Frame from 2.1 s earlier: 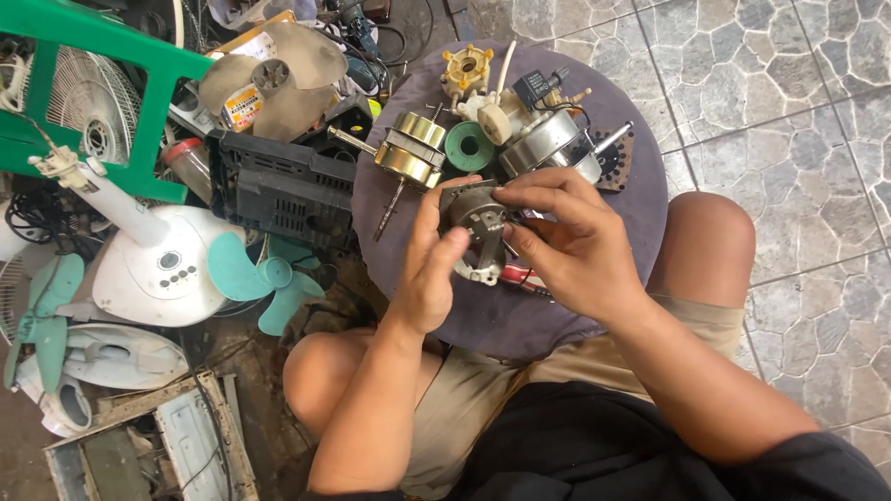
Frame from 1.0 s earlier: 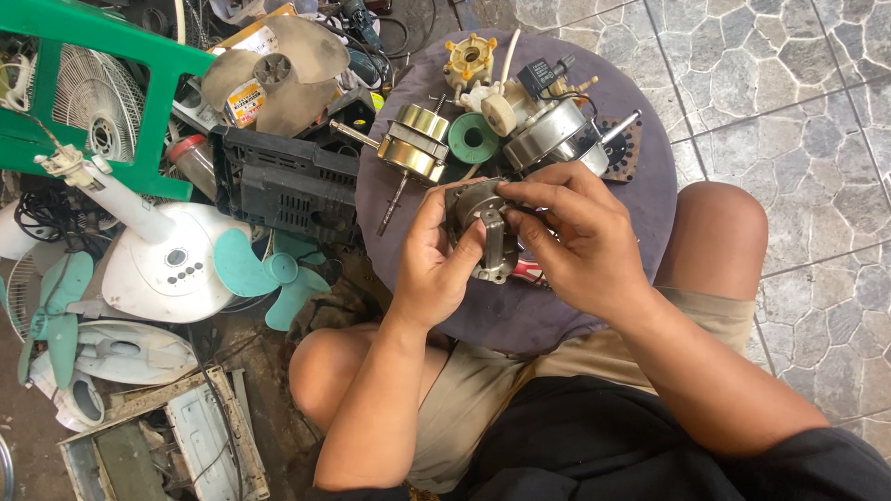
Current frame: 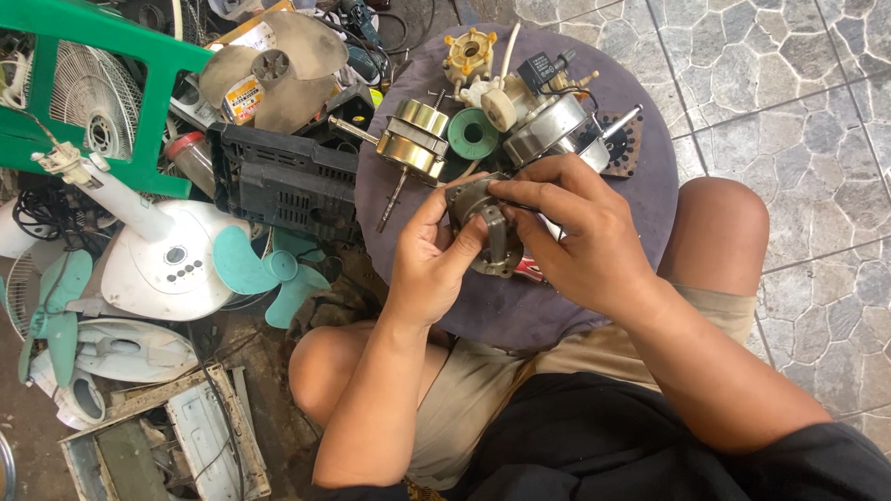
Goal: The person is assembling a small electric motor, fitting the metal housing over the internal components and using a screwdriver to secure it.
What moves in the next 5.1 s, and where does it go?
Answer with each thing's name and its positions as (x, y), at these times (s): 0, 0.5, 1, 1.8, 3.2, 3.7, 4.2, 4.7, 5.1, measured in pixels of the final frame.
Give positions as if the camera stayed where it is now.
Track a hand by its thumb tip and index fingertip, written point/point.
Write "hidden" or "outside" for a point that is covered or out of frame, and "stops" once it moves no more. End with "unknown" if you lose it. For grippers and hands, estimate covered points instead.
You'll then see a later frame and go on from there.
small grey metal motor with black wires: (483, 223) (466, 212) (471, 216) (477, 221) (480, 231) stops
left hand: (490, 222)/(486, 181) (450, 211)/(460, 177) (456, 212)/(464, 183) (461, 215)/(469, 187) (477, 222)/(484, 184) (485, 226)/(486, 187) stops
right hand: (516, 207)/(500, 188) (537, 201)/(527, 174) (518, 215)/(506, 170) (512, 205)/(496, 186) (527, 227)/(499, 195) (522, 244)/(484, 190) (526, 250)/(483, 196) (523, 242)/(481, 190) (522, 242)/(480, 191)

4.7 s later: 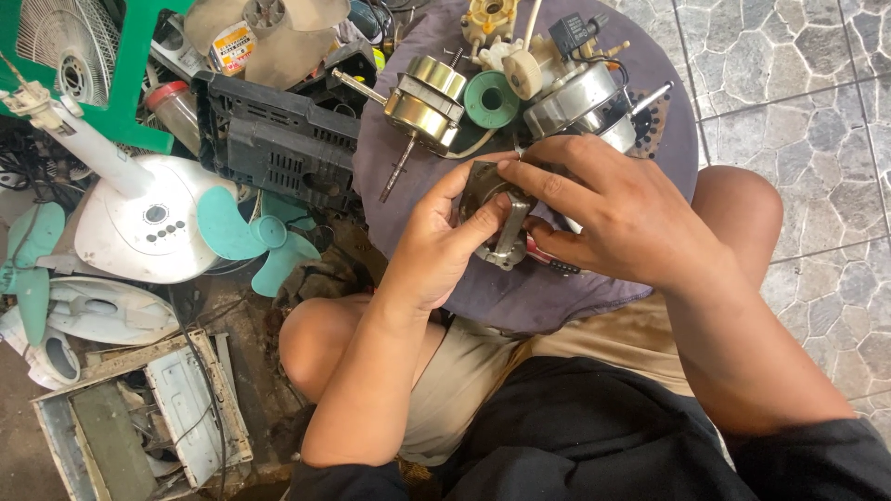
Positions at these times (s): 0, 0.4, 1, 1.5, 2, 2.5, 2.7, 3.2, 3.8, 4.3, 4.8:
small grey metal motor with black wires: (497, 214) (498, 213) (497, 213) (498, 213) (487, 197) (479, 188) stops
left hand: (507, 204)/(513, 159) (506, 205)/(513, 157) (502, 205)/(507, 167) (502, 206)/(507, 167) (476, 186)/(489, 152) (463, 181)/(480, 148) (461, 181)/(478, 144) (462, 183)/(476, 145) (467, 188)/(477, 146) stops
right hand: (542, 222)/(506, 162) (542, 221)/(504, 163) (542, 222)/(505, 161) (543, 224)/(504, 160) (546, 205)/(518, 136) (551, 188)/(538, 140) (539, 188)/(539, 159) (527, 193)/(529, 167) (531, 194)/(530, 170) (533, 193)/(531, 171) (540, 203)/(531, 170)

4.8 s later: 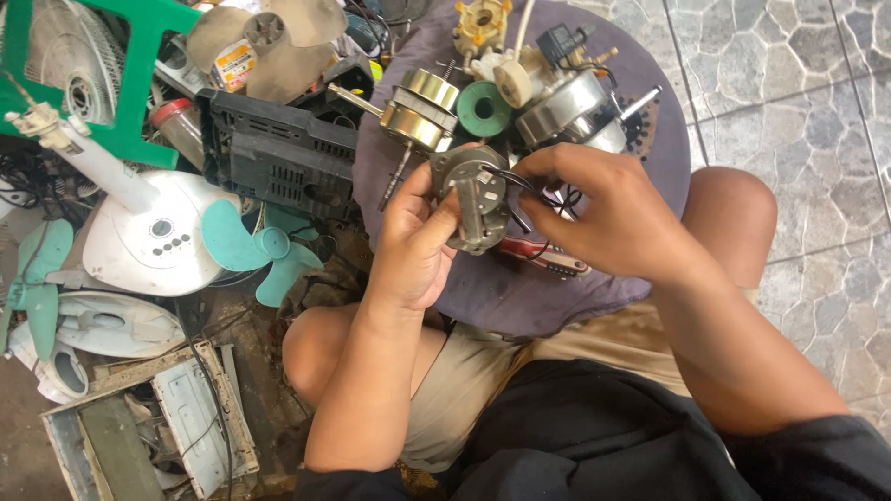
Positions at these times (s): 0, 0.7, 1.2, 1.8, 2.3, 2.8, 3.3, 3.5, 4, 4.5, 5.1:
small grey metal motor with black wires: (472, 198) (484, 206) (487, 205) (486, 162) (479, 168) (471, 204) (474, 209) (477, 216) stops
left hand: (463, 194)/(473, 152) (483, 205)/(484, 164) (465, 192)/(479, 146) (525, 217)/(452, 133) (417, 180)/(451, 146) (460, 202)/(461, 183) (476, 209)/(467, 189) (479, 213)/(472, 195) stops
right hand: (531, 207)/(520, 175) (513, 209)/(502, 156) (515, 208)/(510, 152) (520, 183)/(530, 129) (517, 182)/(522, 142) (489, 211)/(504, 162) (492, 216)/(506, 167) (494, 219)/(505, 155) (504, 228)/(481, 178) (505, 223)/(480, 180) (503, 222)/(477, 170)

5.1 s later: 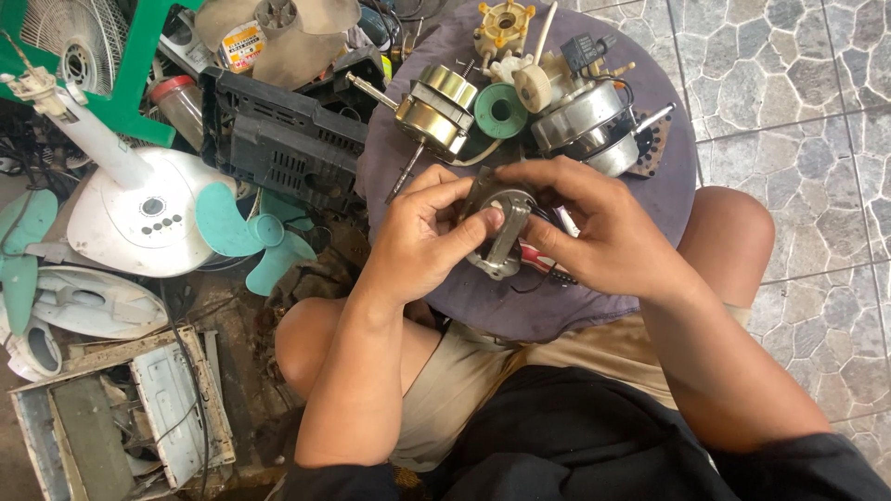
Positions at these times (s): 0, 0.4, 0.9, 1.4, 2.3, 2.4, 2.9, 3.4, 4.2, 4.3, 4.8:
small grey metal motor with black wires: (498, 223) (490, 207) (486, 197) (488, 197) (495, 203) (495, 203) (459, 208) (443, 214) (450, 209) (453, 211) (491, 238)
left hand: (501, 220)/(497, 194) (483, 205)/(485, 181) (472, 191)/(476, 178) (472, 191)/(474, 178) (487, 202)/(488, 176) (485, 204)/(481, 183) (450, 203)/(443, 188) (449, 206)/(435, 196) (447, 208)/(433, 195) (450, 209)/(436, 199) (500, 245)/(485, 208)
right hand: (524, 226)/(504, 172) (522, 218)/(522, 146) (524, 197)/(518, 156) (536, 194)/(521, 162) (533, 197)/(527, 162) (531, 199)/(525, 161) (629, 137)/(636, 117) (561, 220)/(558, 218) (597, 220)/(597, 203) (597, 221)/(595, 202) (544, 221)/(538, 210)

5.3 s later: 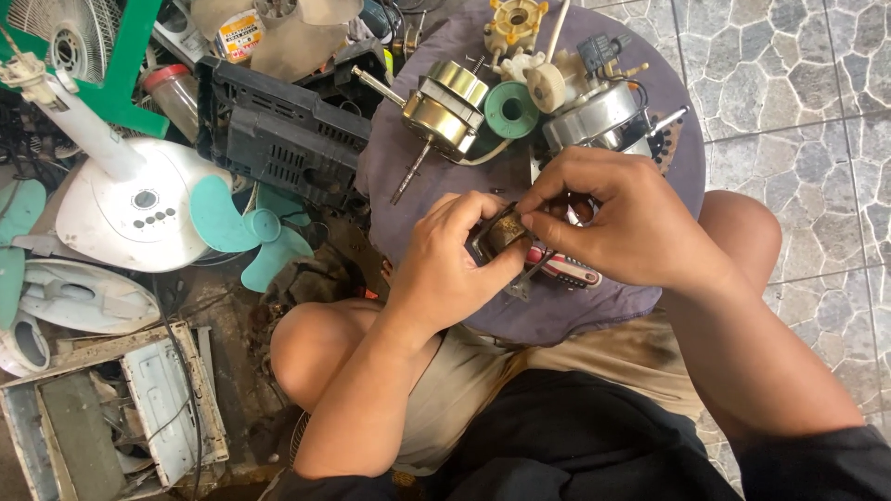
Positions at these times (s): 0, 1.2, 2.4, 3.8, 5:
small grey metal motor with black wires: (503, 242) (504, 223) (510, 216) (500, 216) (441, 177)
screwdriver with stars-and-stripes handle: (550, 262) (550, 262) hidden hidden (574, 278)
left hand: (520, 253)/(503, 220) (513, 228)/(511, 198) (516, 222)/(519, 178) (504, 221)/(490, 180) (445, 176)/(421, 152)
right hand: (533, 226)/(528, 214) (533, 222)/(530, 204) (536, 211)/(539, 192) (526, 200)/(522, 180) (594, 291)/(581, 275)

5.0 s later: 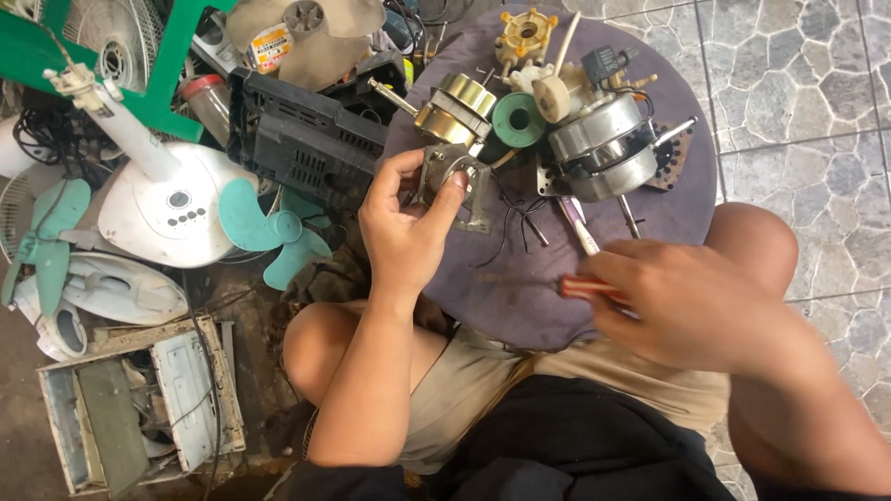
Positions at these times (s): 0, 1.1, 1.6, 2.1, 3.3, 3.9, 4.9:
screwdriver with stars-and-stripes handle: (582, 287) (583, 224) (583, 224) (582, 224) (564, 238) (562, 249) (544, 264)
right hand: (603, 300)/(591, 284) (604, 253)/(594, 206) (607, 245)/(599, 207) (596, 248)/(602, 213) (575, 262)/(582, 236) (552, 279)/(571, 233) (538, 295)/(548, 260)

